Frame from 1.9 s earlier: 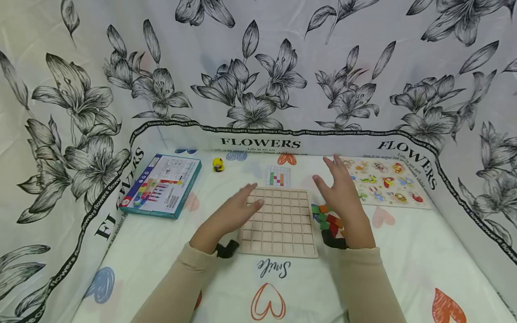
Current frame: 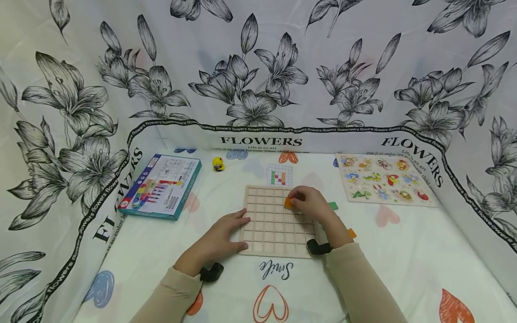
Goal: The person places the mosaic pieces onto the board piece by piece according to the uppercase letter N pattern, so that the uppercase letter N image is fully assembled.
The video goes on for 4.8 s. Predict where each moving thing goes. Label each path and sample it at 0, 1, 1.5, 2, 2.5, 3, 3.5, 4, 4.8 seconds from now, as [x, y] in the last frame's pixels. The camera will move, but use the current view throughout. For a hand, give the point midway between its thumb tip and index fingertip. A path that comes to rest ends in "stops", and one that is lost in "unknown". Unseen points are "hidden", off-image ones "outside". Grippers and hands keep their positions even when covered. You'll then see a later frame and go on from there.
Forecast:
orange square tile: [327, 207] [327, 207] [327, 207] [327, 207] [327, 207] [294, 209] [289, 217] stops
right hand: [285, 200] [282, 208] [311, 198] [320, 208] [321, 209] [291, 209] [285, 214] [285, 216] [300, 208]

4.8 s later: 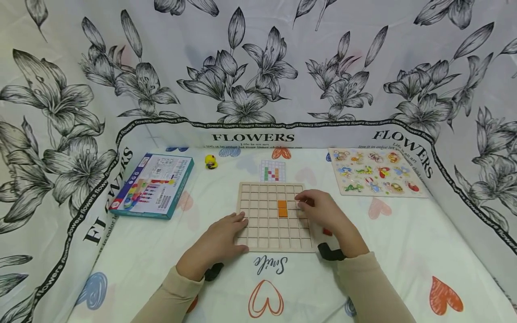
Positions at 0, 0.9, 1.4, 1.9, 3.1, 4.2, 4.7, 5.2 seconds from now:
orange square tile: hidden [343, 225] [342, 219] [294, 214] [283, 222] stops
red square tile: [330, 222] [330, 222] [330, 222] [330, 222] [330, 222] [330, 222] [330, 221] [298, 217]
right hand: [292, 204] [337, 227] [335, 222] [290, 215] [278, 222] [327, 225] [326, 225] [297, 217]

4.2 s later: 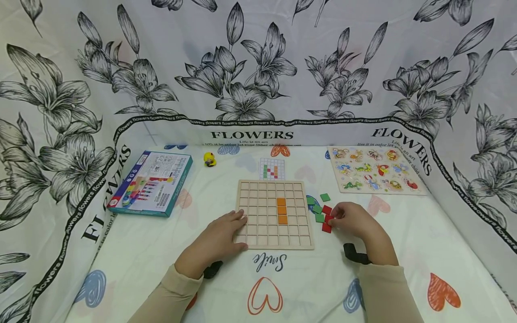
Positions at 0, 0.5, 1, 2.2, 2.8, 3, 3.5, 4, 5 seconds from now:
red square tile: [328, 219] [329, 219] [297, 215] [283, 230] stops
green square tile: [311, 200] [311, 200] [311, 200] [311, 200] [311, 200] [311, 200] [311, 200] [287, 202] [272, 219]
right hand: [326, 223] [325, 222] [296, 214] [279, 230] [313, 201] [305, 201] [305, 201] [283, 201] [266, 220]

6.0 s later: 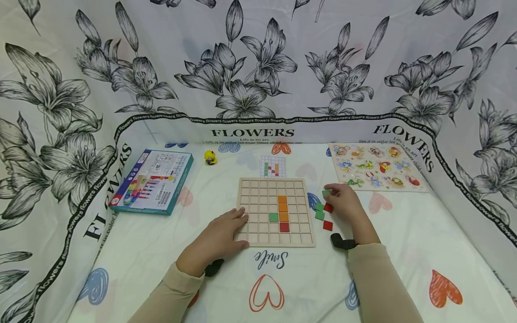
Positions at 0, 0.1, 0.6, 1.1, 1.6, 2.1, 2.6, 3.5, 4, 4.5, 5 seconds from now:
red square tile: [328, 207] [328, 207] [328, 207] [328, 207] [328, 207] [328, 207] [328, 207] [328, 207] [328, 207] [329, 204] [276, 210]
green square tile: [274, 217] [274, 217] [274, 217] [274, 217] [274, 217] [273, 216] [273, 216] [342, 200] stops
right hand: [321, 193] [321, 194] [318, 192] [317, 195] [309, 195] [264, 219] [266, 219] [339, 197] [323, 205] [321, 207] [272, 209]

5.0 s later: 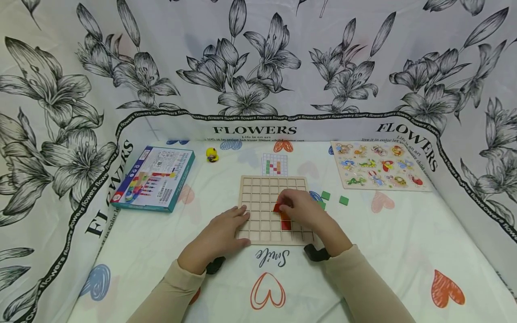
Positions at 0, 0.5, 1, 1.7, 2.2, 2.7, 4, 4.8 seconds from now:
red square tile: [330, 224] [330, 224] [330, 224] [328, 223] [329, 222] [286, 203] [265, 206] [265, 206]
right hand: [274, 207] [269, 214] [268, 215] [320, 222] [323, 227] [281, 202] [269, 197] [335, 202]

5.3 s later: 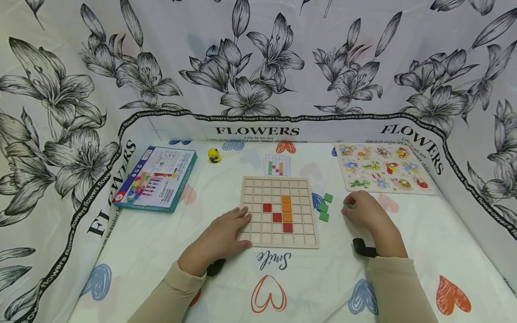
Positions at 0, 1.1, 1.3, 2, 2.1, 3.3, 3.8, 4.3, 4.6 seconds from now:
green square tile: [349, 205] [257, 195] stops
green square tile: [328, 197] [328, 197] [328, 197] [328, 197] [323, 197] [273, 198] [255, 207] stops
right hand: [338, 210] [251, 193] [250, 195] [269, 190] [291, 188] [269, 196] [250, 205] [251, 206] [266, 197]

